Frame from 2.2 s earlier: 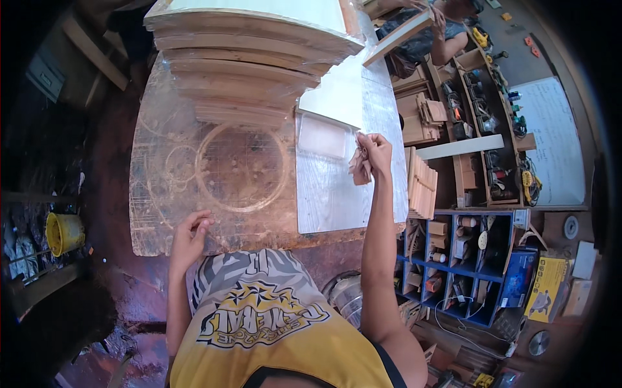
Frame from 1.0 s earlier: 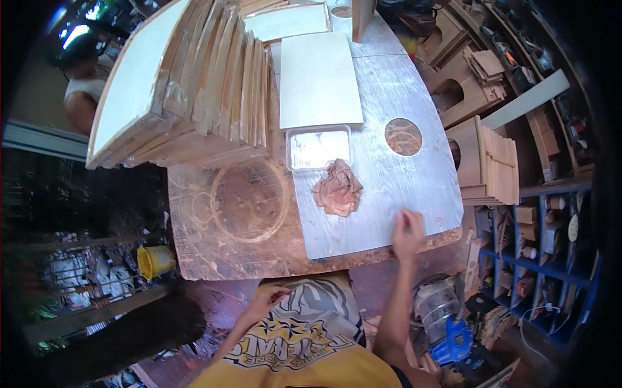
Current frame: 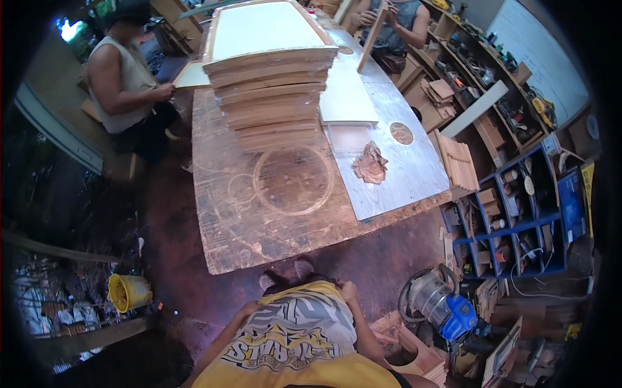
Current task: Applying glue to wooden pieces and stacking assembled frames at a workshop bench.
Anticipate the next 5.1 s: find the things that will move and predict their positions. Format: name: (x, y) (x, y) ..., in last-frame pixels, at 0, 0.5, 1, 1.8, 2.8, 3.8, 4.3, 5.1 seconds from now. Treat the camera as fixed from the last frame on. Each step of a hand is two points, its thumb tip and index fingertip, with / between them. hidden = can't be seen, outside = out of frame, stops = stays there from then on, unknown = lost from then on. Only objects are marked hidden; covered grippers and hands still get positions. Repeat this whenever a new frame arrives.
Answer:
left hand: (264, 303)/(264, 304) (207, 277)/(208, 279) (200, 253)/(207, 262) (210, 259)/(211, 274) (213, 255)/(213, 269) (229, 314)/(231, 316) (266, 362)/(263, 364) (313, 362)/(308, 364)
right hand: (338, 284)/(344, 286) (362, 230)/(375, 232) (359, 216)/(349, 225) (357, 225)/(350, 234) (348, 211)/(344, 219) (335, 261)/(337, 262) (341, 294)/(344, 292) (384, 295)/(386, 294)

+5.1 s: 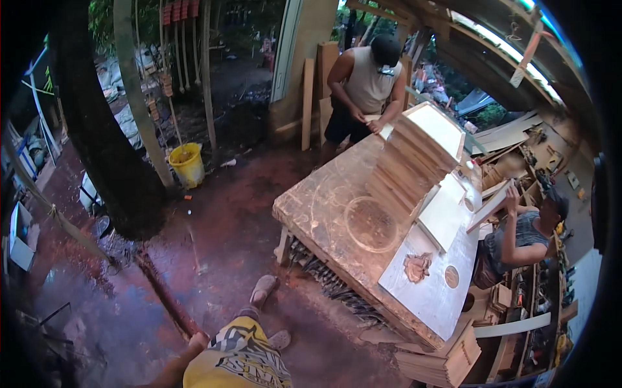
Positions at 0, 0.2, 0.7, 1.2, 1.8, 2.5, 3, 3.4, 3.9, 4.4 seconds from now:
left hand: (208, 339)/(204, 336) (211, 350)/(208, 342) (243, 219)/(244, 220) (272, 202)/(271, 207) (272, 205)/(272, 208) (270, 206)/(271, 210) (273, 205)/(275, 206) stops
right hand: (309, 378)/(309, 380) (316, 361)/(317, 363) (380, 268)/(381, 268) (381, 274)/(389, 273) (382, 275)/(390, 274) (380, 275)/(389, 274) (382, 274)/(390, 273) stops

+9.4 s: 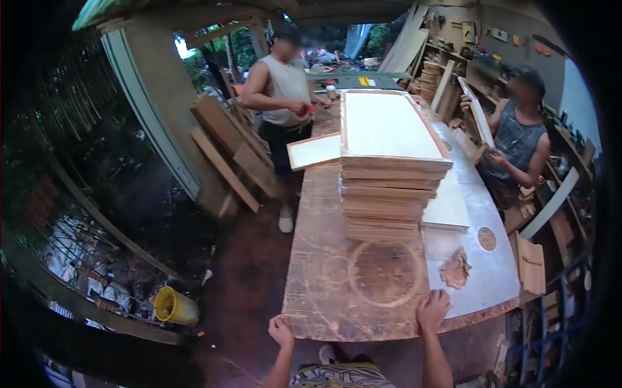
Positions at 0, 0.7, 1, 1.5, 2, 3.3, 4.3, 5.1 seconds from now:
left hand: (273, 318)/(277, 315) (269, 316)/(272, 313) (272, 317)/(275, 314) (271, 315)/(275, 312) (272, 316)/(276, 312) (260, 310)/(265, 307) (270, 324)/(275, 321) (270, 327)/(273, 323)
right hand: (426, 294)/(432, 289) (419, 289)/(426, 282) (421, 289)/(428, 283) (422, 287)/(428, 280) (423, 289)/(430, 282) (413, 285)/(420, 278) (422, 294)/(429, 287) (421, 296)/(428, 289)

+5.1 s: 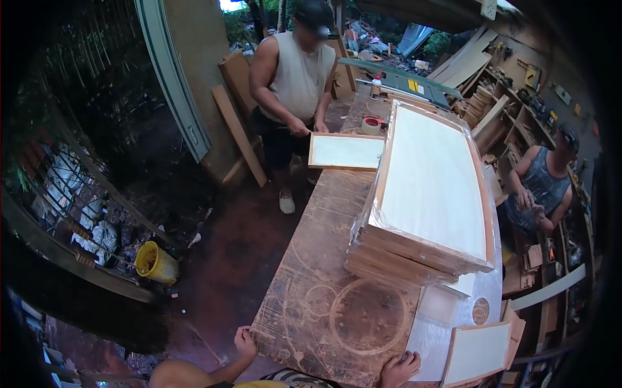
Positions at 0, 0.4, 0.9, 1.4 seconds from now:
left hand: (245, 329)/(250, 326) (242, 321)/(247, 321) (253, 317)/(255, 317) (253, 316)/(253, 316)

